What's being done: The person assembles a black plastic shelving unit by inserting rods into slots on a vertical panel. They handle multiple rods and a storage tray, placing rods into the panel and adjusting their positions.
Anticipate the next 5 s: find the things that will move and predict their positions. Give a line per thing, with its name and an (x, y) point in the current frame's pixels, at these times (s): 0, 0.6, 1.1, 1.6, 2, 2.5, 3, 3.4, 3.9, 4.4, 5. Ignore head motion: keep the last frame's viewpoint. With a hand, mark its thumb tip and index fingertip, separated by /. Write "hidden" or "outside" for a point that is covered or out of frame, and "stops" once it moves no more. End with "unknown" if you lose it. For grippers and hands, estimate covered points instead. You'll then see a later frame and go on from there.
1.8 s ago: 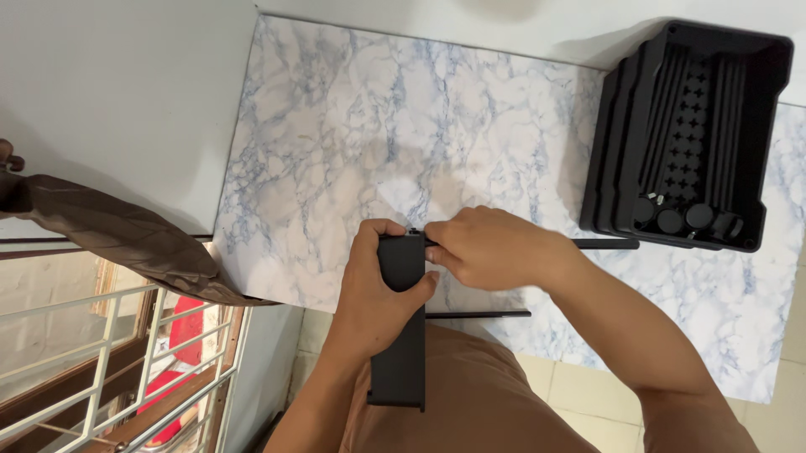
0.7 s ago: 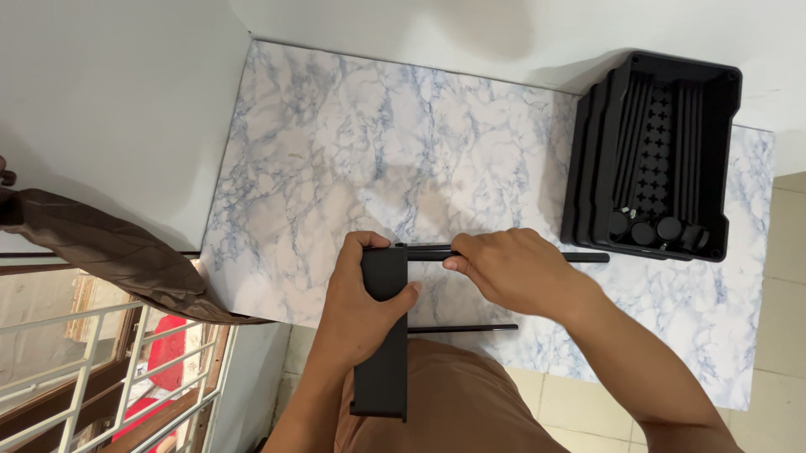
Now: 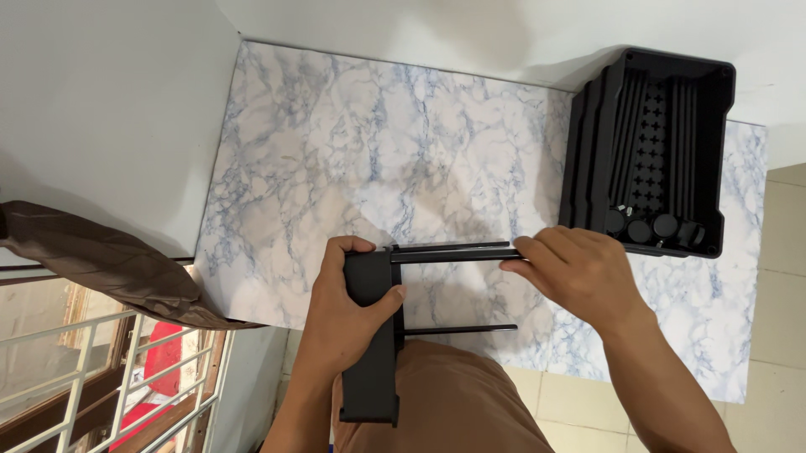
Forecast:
right hand: (504, 266)/(526, 250) (513, 274)/(534, 281) (420, 275)/(426, 255) (404, 270)/(418, 266) (422, 273)/(429, 251) (451, 271)/(464, 258) (498, 263)/(522, 247) (507, 266)/(546, 267) (510, 261)/(534, 252) (420, 276)/(417, 253) (413, 273)/(431, 275)

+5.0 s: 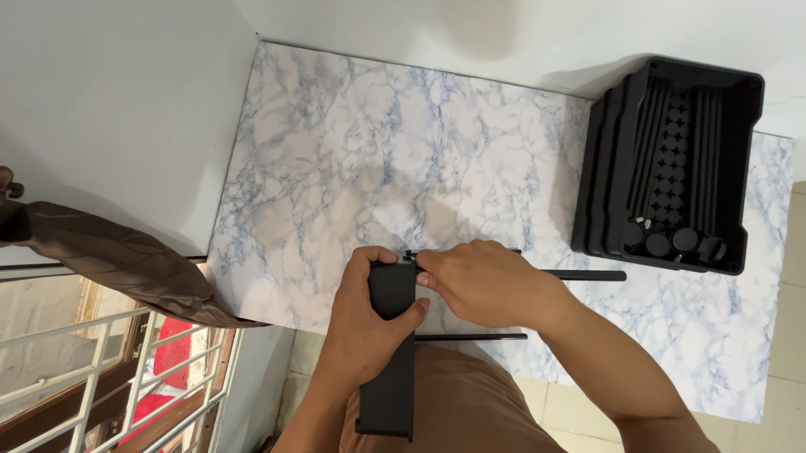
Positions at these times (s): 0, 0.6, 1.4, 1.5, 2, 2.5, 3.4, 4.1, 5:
black rod: (520, 273) (519, 265) (518, 265) (519, 266) (518, 259) (518, 255) (507, 264) stops
left hand: (423, 304)/(392, 261) (422, 300)/(389, 258) (421, 299)/(390, 259) (422, 300)/(390, 259) (422, 295)/(389, 255) (424, 295)/(388, 256) (409, 297)/(380, 256) stops
right hand: (425, 277)/(443, 280) (446, 278)/(456, 266) (444, 277)/(456, 266) (438, 286)/(443, 263) (425, 273)/(426, 258) (431, 263)/(423, 248) (456, 275)/(473, 266) (495, 271)/(511, 252) (510, 278)/(521, 256)

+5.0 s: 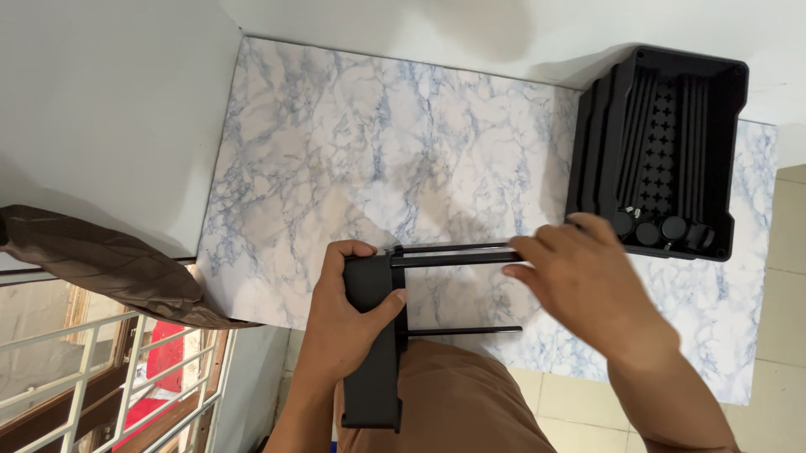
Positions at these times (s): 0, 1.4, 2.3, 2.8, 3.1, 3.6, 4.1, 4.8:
right hand: (503, 272)/(514, 250) (460, 270)/(473, 257) (514, 265)/(531, 256) (477, 280)/(487, 253) (419, 283)/(418, 260) (408, 282)/(416, 265) (467, 271)/(478, 257) (506, 268)/(513, 243)

